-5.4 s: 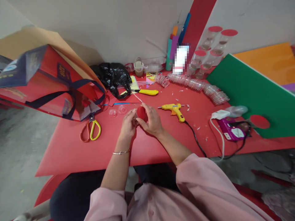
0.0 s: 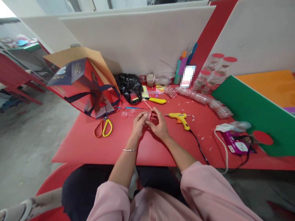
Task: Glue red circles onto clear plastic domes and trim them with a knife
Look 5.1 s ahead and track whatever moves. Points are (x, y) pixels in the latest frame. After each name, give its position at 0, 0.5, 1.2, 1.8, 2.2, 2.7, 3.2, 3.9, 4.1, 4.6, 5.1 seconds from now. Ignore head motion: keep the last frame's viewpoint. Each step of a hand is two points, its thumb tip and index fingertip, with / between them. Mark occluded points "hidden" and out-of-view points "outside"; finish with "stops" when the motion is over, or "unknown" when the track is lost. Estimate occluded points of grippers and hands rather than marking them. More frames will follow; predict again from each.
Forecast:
left hand: (147, 114)/(149, 113) (149, 115)/(145, 110) (153, 119)/(147, 108) (152, 119)/(146, 109) (153, 120)/(146, 109) (153, 119)/(146, 109) (151, 118)/(144, 109) (152, 118)/(145, 109) (152, 118)/(146, 109) (155, 120)/(149, 110) (153, 119)/(149, 111)
right hand: (147, 122)/(153, 107) (150, 119)/(151, 110) (155, 115)/(152, 112) (156, 114)/(153, 115) (156, 114)/(153, 115) (155, 114)/(152, 113) (155, 114)/(155, 115) (153, 115)/(153, 110) (150, 117)/(152, 110) stops

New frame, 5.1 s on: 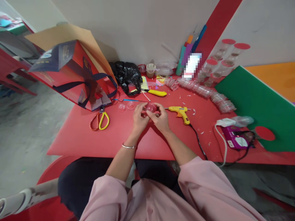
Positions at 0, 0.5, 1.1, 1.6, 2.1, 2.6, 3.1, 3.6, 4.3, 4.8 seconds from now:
left hand: (152, 112)/(148, 104) (150, 111)/(148, 102) (150, 111)/(147, 101) (149, 110)/(147, 101) (150, 110)/(146, 101) (152, 113)/(149, 103) (145, 113)/(144, 103) (144, 112)/(143, 103) (146, 110)/(144, 104) (145, 107)/(146, 105)
right hand: (148, 111)/(152, 105) (155, 107)/(152, 107) (154, 108)/(151, 108) (153, 109)/(151, 109) (154, 109)/(151, 109) (148, 111)/(152, 99) (154, 107)/(155, 99) (155, 106)/(155, 99) (152, 109)/(154, 100) (148, 112)/(152, 101)

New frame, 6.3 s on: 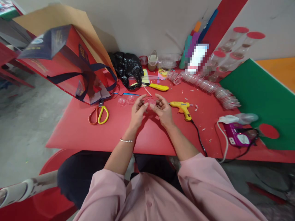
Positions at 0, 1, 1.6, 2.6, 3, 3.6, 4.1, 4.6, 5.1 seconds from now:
clear plastic dome with red circle base: (150, 104) (151, 104) (149, 102) (149, 104) (148, 108) (146, 115) (146, 116) (147, 117) (137, 115)
left hand: (148, 103)/(147, 96) (151, 105)/(149, 98) (147, 103)/(146, 96) (149, 102)/(147, 103) unknown
right hand: (151, 105)/(155, 94) (159, 99)/(155, 96) (157, 99)/(154, 105) (156, 101)/(152, 108) (153, 107)/(152, 102) (143, 121)/(146, 106) (142, 122)/(145, 107) (141, 122)/(145, 109) (145, 118)/(144, 109)

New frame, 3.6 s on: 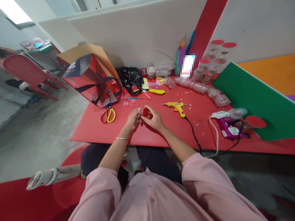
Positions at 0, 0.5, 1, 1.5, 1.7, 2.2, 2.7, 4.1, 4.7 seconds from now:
clear plastic dome with red circle base: (145, 113) (145, 113) (146, 114) (138, 113) stops
left hand: (141, 109)/(142, 110) (142, 109)/(141, 113) (143, 111)/(142, 111) (141, 116)/(138, 111) (141, 117)/(139, 112) (140, 114)/(139, 110) (142, 114)/(140, 111) (139, 114)/(138, 108) (141, 116)/(141, 111)
right hand: (142, 117)/(144, 105) (142, 118)/(144, 107) (140, 119)/(144, 109) (145, 116)/(144, 109) (145, 115)/(143, 114) (145, 115)/(143, 115) (145, 115)/(143, 115) (146, 112)/(146, 118) (148, 112)/(145, 113)

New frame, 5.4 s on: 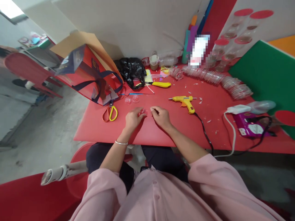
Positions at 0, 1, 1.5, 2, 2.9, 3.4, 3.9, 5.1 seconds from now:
clear plastic dome with red circle base: (143, 113) (143, 111) (134, 110) (134, 111) (134, 111) (128, 109) hidden hidden
left hand: (144, 113)/(144, 108) (143, 111)/(144, 106) (136, 111)/(134, 105) unknown
right hand: (152, 109)/(149, 110) (151, 111)/(148, 110) (151, 111)/(148, 111) (152, 110)/(149, 110) (150, 110)/(147, 110) (151, 111)/(147, 111) (150, 111)/(147, 111) (149, 111)/(151, 117)

